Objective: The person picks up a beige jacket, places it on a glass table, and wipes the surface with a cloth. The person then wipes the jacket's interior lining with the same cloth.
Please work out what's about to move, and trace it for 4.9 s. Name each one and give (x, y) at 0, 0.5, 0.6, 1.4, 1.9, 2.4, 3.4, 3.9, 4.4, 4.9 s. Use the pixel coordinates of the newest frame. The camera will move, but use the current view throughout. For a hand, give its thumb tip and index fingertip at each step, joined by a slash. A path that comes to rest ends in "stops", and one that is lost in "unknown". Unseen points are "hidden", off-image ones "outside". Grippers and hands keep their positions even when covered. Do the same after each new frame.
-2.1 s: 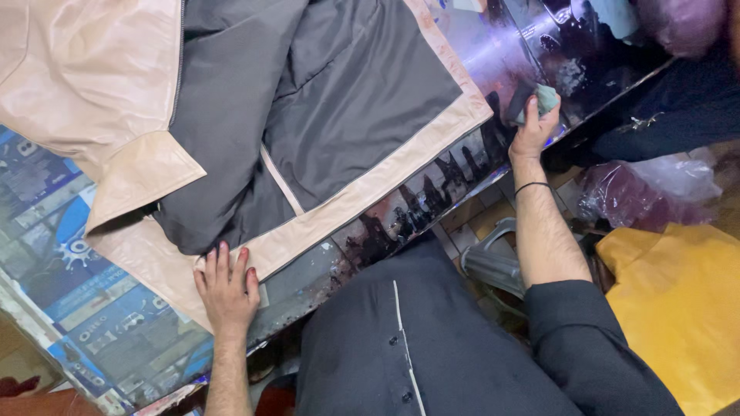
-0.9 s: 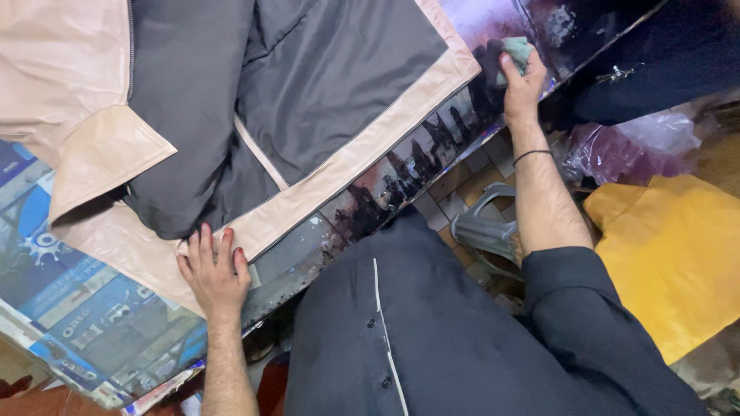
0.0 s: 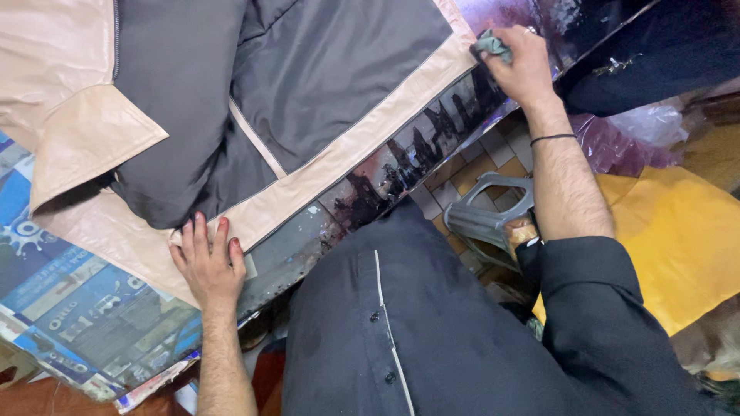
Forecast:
stained green cloth: (491, 46) (513, 44) (503, 49) (566, 39) (564, 30) (559, 30) (563, 24) (570, 19) (566, 19) (574, 18)
left hand: (235, 241)/(225, 222) (236, 240)/(226, 219) (236, 239)/(226, 217) (234, 234)/(224, 212) (236, 233)/(226, 211) (237, 232)/(226, 212) (236, 233)/(222, 210) (238, 231)/(224, 211) (241, 233)/(227, 212) (242, 226)/(228, 205)
right hand: (490, 55)/(495, 41) (504, 53)/(513, 37) (505, 53)/(515, 38) (564, 33)/(567, 27) (561, 25)/(563, 20) (560, 21)/(565, 16) (564, 15)/(571, 9) (566, 11)/(572, 5) (565, 9)/(569, 5) (572, 6)/(574, 5)

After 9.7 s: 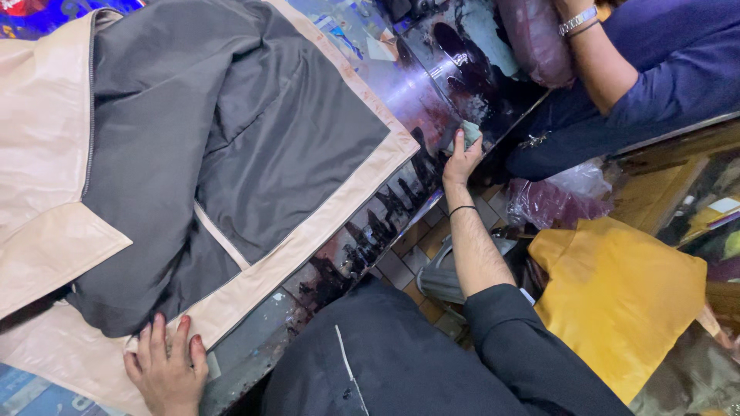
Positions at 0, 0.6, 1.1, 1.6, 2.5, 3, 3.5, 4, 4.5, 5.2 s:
stained green cloth: (465, 134) (465, 136) (471, 139) (473, 144) (474, 136) (478, 142) (459, 143) stops
left hand: (195, 336)/(185, 318) (199, 341)/(186, 320) (197, 342)/(185, 322) (195, 346)/(183, 326) (196, 339)/(185, 320) (200, 342)/(189, 322) (183, 348)/(171, 329) (186, 349)/(174, 332) (191, 348)/(180, 332) (190, 344)/(179, 330)
right hand: (461, 130)/(464, 126) (461, 133)/(463, 128) (466, 136)/(472, 130) (467, 136)/(476, 127) (470, 134)/(475, 127) (470, 137)/(479, 131) (455, 140)/(458, 137) stops

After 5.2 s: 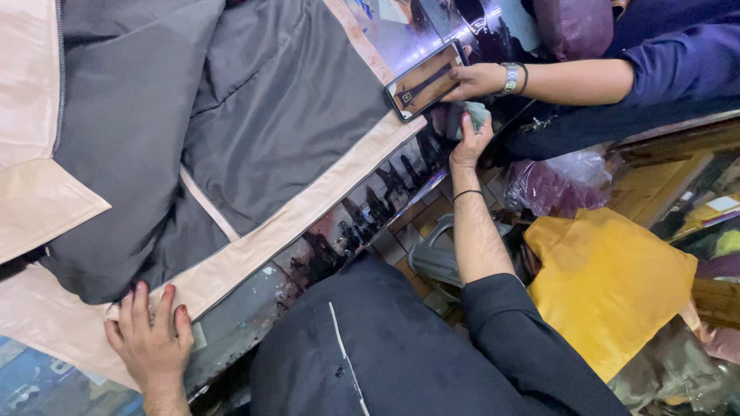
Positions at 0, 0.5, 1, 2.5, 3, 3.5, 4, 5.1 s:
stained green cloth: (469, 117) (470, 117) (469, 118) (464, 122) (462, 119) (461, 125) (458, 127) (446, 127)
left hand: (181, 308)/(169, 293) (180, 308)/(169, 293) (180, 307)/(168, 292) (176, 311)/(164, 292) (174, 311)/(163, 291) (173, 314)/(162, 294) (159, 324)/(141, 305) (131, 309)/(87, 307)
right hand: (467, 113)/(469, 107) (467, 114)/(470, 108) (466, 113)/(467, 108) (462, 117)/(464, 112) (460, 115)/(463, 110) (461, 118)/(463, 113) (461, 126)/(462, 115) (446, 128)/(451, 113)

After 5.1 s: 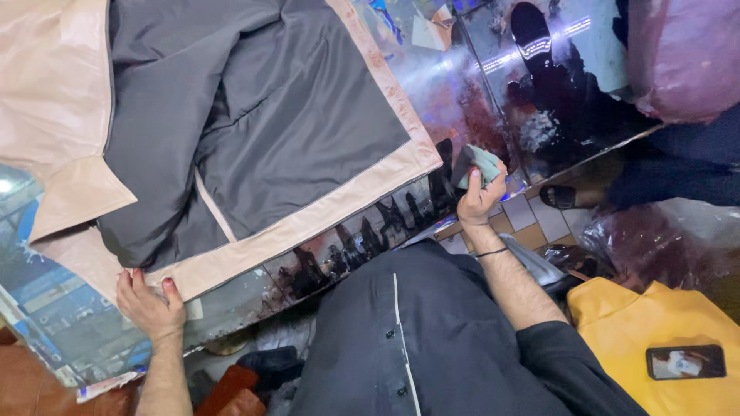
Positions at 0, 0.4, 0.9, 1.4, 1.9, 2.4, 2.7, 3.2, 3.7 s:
stained green cloth: (478, 166) (476, 163) (475, 165) (477, 165) (484, 166) (575, 132) (537, 129) outside outside
left hand: (169, 279)/(137, 270) (174, 284)/(143, 275) (172, 282)/(142, 276) (173, 283)/(143, 276) (175, 288)/(146, 277) (187, 290)/(158, 282) (193, 287)/(167, 281) stops
right hand: (477, 168)/(486, 153) (474, 166)/(485, 151) (473, 167)/(483, 152) (475, 167)/(484, 152) (483, 170)/(489, 154) (569, 140)/(590, 120) (536, 138)/(551, 118) outside outside

